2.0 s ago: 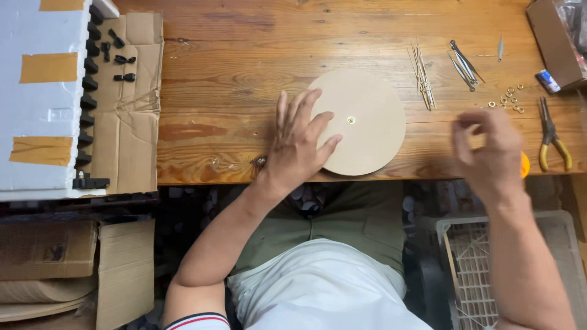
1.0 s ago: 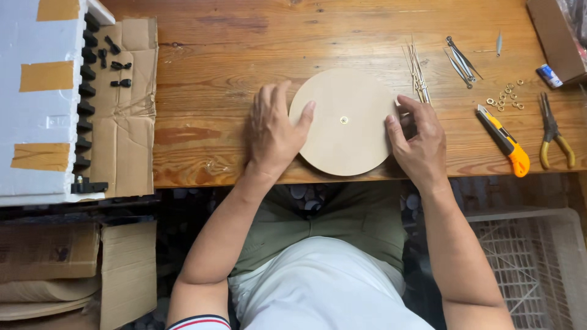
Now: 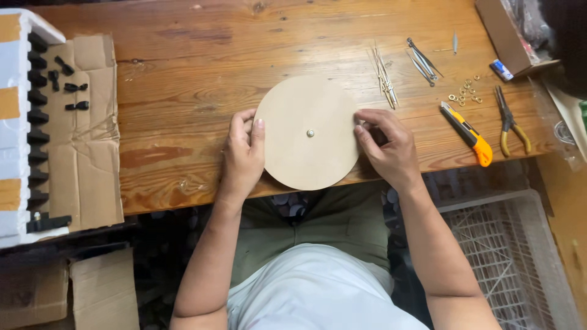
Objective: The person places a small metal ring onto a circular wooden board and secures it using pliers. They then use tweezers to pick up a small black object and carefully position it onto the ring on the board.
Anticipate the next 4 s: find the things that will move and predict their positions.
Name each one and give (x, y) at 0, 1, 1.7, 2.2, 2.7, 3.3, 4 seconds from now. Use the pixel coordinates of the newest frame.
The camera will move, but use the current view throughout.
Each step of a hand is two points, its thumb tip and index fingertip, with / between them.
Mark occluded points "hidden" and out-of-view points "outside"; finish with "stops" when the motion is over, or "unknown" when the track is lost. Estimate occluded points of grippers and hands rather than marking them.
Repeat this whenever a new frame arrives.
black leaf-shaped clock hand: (455, 42) (455, 42) (454, 43) (459, 34) (376, 38) (339, 82) (323, 83)
left hand: (257, 121)/(257, 113) (262, 123)/(254, 114) (269, 122)/(258, 113) (268, 122)/(258, 115) (276, 120)/(253, 122) (324, 76)/(324, 72) (304, 78)/(305, 80)
right hand: (356, 127)/(355, 115) (420, 87)/(419, 83) (453, 48)/(468, 53) (465, 45)/(473, 44) (382, 54)/(375, 51) (340, 68)/(334, 60) (325, 89)/(322, 68)

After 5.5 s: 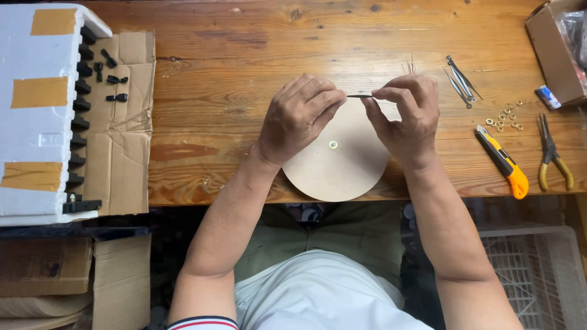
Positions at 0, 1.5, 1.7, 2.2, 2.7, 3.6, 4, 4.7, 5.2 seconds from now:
black leaf-shaped clock hand: (360, 95) (359, 93) (359, 93) (359, 93) (358, 92) (358, 92) (358, 91) (355, 126) (354, 147)
left hand: (341, 99)/(343, 100) (339, 97)/(341, 99) (338, 97)/(341, 99) (338, 97)/(340, 99) (337, 97)/(339, 99) (336, 97)/(338, 99) (336, 99)/(340, 100) (345, 120)/(343, 124) (324, 146)/(323, 147)
right hand: (366, 95)/(374, 93) (370, 94)/(381, 84) (371, 93)/(385, 85) (379, 89)/(382, 90) (380, 88)/(381, 92) (378, 91)/(385, 82) (366, 100)/(380, 81) (353, 122)/(352, 119) (346, 150)/(345, 144)

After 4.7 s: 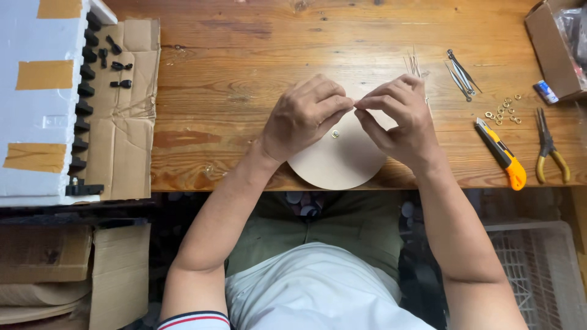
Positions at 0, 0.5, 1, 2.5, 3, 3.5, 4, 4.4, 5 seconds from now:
black leaf-shaped clock hand: (359, 113) (357, 135) (352, 133) (353, 132) (342, 132) (340, 132) (340, 132) (353, 132) (353, 134)
left hand: (349, 105)/(348, 110) (327, 133)/(326, 134) (327, 141)/(325, 140) (324, 145)/(328, 142) stops
right hand: (357, 109)/(357, 106) (349, 138)/(348, 132) (344, 137)/(342, 131) (346, 138)/(344, 131) (349, 132)/(347, 128) (347, 131)/(349, 129) stops

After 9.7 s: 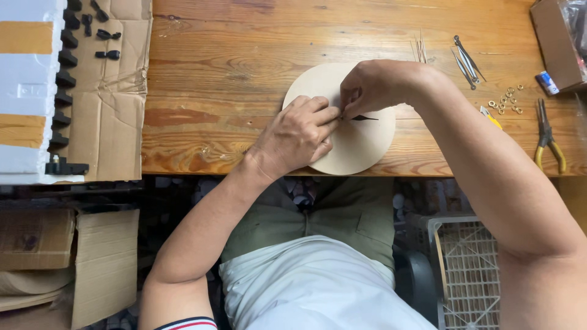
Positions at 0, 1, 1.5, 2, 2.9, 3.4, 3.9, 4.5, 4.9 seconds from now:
right hand: (351, 112)/(347, 114) (349, 111)/(350, 112) (350, 110)/(352, 112) (349, 111)/(360, 116) (352, 111)/(353, 114) stops

